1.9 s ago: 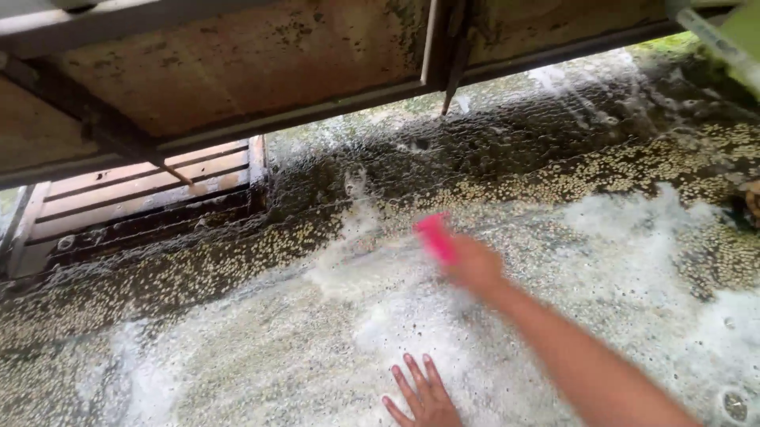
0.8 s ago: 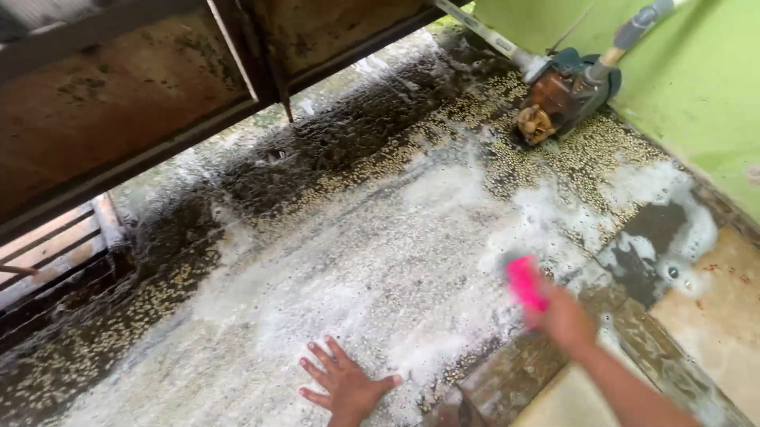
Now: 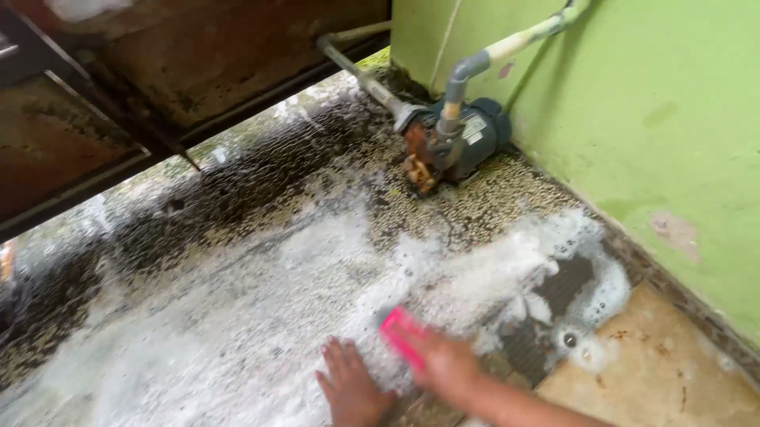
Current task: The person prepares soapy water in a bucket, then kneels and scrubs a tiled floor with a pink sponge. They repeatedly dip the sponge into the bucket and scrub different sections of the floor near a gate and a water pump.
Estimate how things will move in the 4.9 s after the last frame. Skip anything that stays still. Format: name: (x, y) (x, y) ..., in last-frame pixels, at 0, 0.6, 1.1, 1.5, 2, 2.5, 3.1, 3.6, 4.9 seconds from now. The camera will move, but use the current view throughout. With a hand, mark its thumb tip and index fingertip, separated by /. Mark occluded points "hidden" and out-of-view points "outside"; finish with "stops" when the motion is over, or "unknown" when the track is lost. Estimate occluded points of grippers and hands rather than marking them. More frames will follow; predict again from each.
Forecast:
pink scrub brush: (403, 336) (401, 259) (423, 247) (519, 160) (529, 167) (521, 174) (451, 217) (470, 200) (335, 239)
left hand: (398, 393)/(344, 340) (459, 349)/(394, 295) (455, 349)/(391, 294) (452, 361)/(386, 297) (429, 336)/(388, 299) (438, 339)/(383, 298) (473, 324)/(405, 279) (475, 319)/(405, 275) (380, 324)/(315, 294)
right hand: (413, 359)/(389, 328) (406, 242)/(415, 265) (427, 232)/(428, 247) (520, 186)/(521, 149) (532, 187)/(529, 156) (515, 197)/(524, 161) (464, 208)/(467, 208) (486, 217)/(471, 201) (356, 251)/(337, 224)

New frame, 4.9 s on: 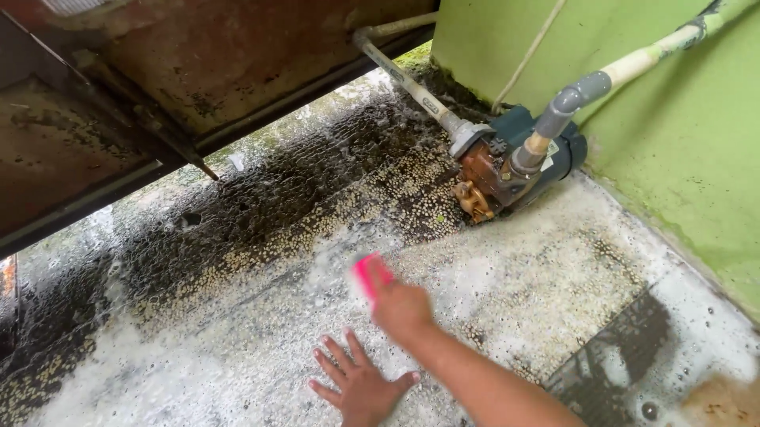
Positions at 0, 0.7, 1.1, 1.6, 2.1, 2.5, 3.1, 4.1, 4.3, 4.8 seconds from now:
pink scrub brush: (373, 278) (573, 303) (475, 419) (486, 334) (437, 313) (534, 239) outside outside (524, 314) (294, 409)
left hand: (419, 373)/(344, 332) (411, 364)/(339, 322) (404, 336)/(362, 323) (492, 385)/(418, 332) (485, 388)/(419, 335) (474, 388)/(412, 326) (453, 388)/(391, 329) (328, 397)/(306, 369) outside/(247, 426) outside
right hand: (398, 294)/(376, 260) (572, 341)/(608, 325) outside/(488, 402) (508, 333)/(495, 325) (465, 310)/(448, 303) (558, 261)/(550, 222) outside outside/(412, 399) (513, 341)/(522, 296) (314, 426)/(317, 418)

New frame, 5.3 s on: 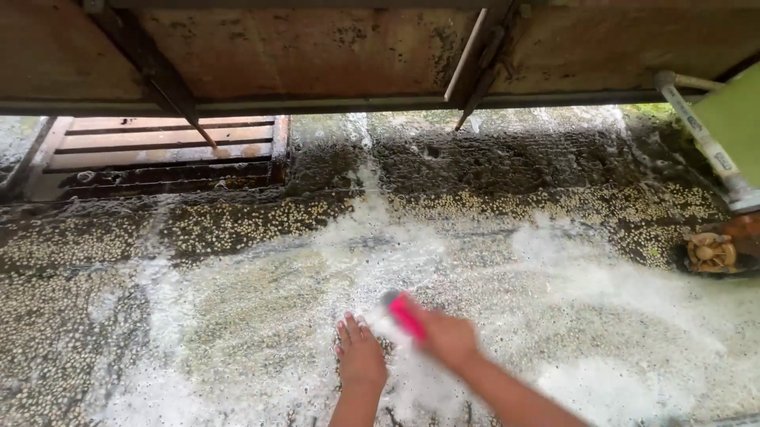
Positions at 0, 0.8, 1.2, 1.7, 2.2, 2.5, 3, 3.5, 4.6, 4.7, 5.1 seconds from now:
pink scrub brush: (405, 316) (533, 186) (426, 191) (416, 223) (495, 280) (618, 199) (624, 211) (657, 173) (576, 202) (456, 261) (481, 200)
left hand: (367, 356)/(358, 321) (442, 328)/(377, 291) (460, 320)/(394, 274) (458, 324)/(384, 289) (473, 317)/(402, 275) (530, 306)/(466, 257) (496, 326)/(443, 267) (552, 302)/(499, 250) (532, 303)/(496, 249) (479, 318)/(430, 276) (416, 363)/(353, 323)
right hand: (406, 304)/(409, 313) (508, 200)/(528, 177) (437, 198)/(426, 194) (429, 225)/(434, 229) (520, 286)/(523, 276) (612, 213)/(630, 184) (620, 230)/(638, 201) (638, 189)/(659, 181) (562, 221)/(576, 191) (469, 284)/(473, 280) (467, 214)/(470, 184)

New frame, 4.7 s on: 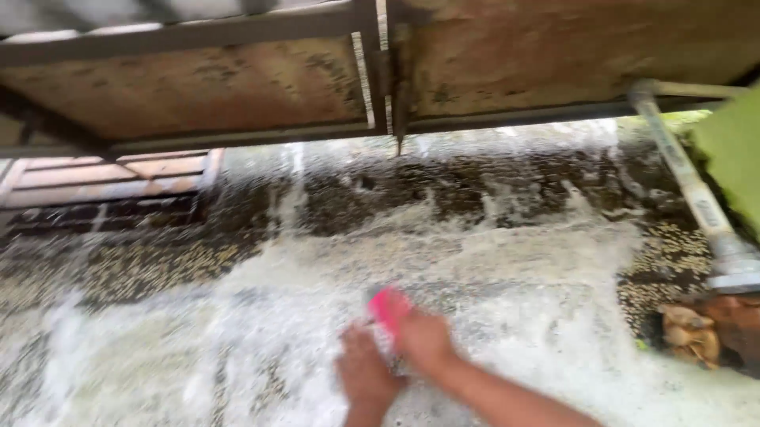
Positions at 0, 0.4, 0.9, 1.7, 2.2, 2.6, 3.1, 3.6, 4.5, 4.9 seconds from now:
pink scrub brush: (391, 312) (411, 248) (289, 294) outside outside outside outside (375, 311) (523, 238) (299, 255)
left hand: (410, 380)/(359, 328) outside/(261, 381) outside outside outside outside outside unknown
right hand: (402, 340)/(407, 336) (393, 265)/(402, 227) (281, 325)/(281, 280) outside outside outside (219, 424)/(181, 400) (388, 330)/(396, 320) (498, 245)/(508, 212) (303, 263)/(308, 261)

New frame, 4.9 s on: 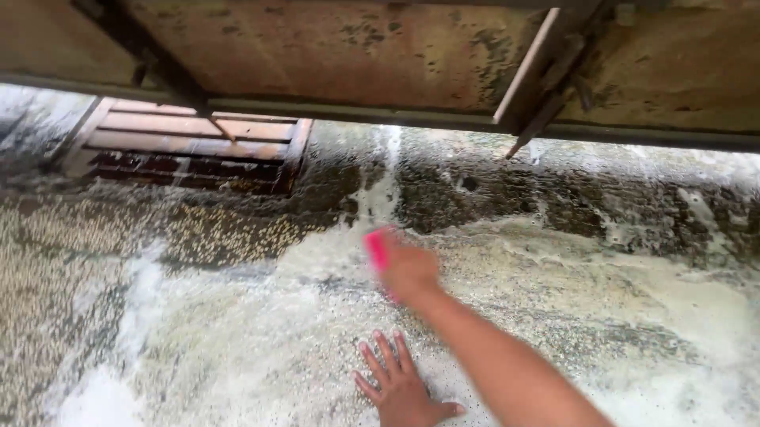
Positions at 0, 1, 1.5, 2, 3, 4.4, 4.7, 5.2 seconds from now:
pink scrub brush: (380, 253) (350, 231) (371, 235) (274, 276) (215, 403) outside outside (132, 400)
left hand: (459, 411)/(392, 338) (274, 405)/(189, 390) (275, 406)/(187, 389) (269, 408)/(180, 391) (170, 426)/(162, 398) outside outside outside
right hand: (385, 263)/(387, 261) (319, 239)/(346, 222) (345, 242)/(368, 208) (264, 271)/(292, 297) (247, 422)/(220, 387) outside outside (156, 400)/(108, 403)

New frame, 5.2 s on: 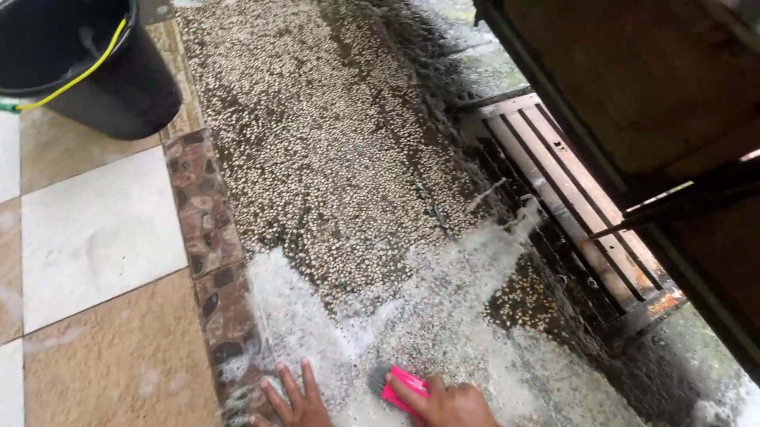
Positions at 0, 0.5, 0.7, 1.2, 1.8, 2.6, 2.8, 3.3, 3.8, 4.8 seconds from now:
pink scrub brush: (404, 390) (457, 426) (431, 247) (402, 274) (307, 249) (284, 259) (278, 262) (356, 259) (484, 248) (535, 277)
left hand: (299, 385)/(303, 357) (355, 415)/(312, 363) outside/(339, 363) (370, 413)/(307, 342) (382, 416)/(322, 338) outside/(244, 351) outside/(246, 351) (307, 419)/(248, 344) (390, 398)/(329, 325) (486, 379)/(437, 298)
right hand: (414, 410)/(393, 376) (478, 373)/(484, 339) (432, 265)/(432, 226) (409, 290)/(394, 254) (315, 273)/(296, 238) unknown

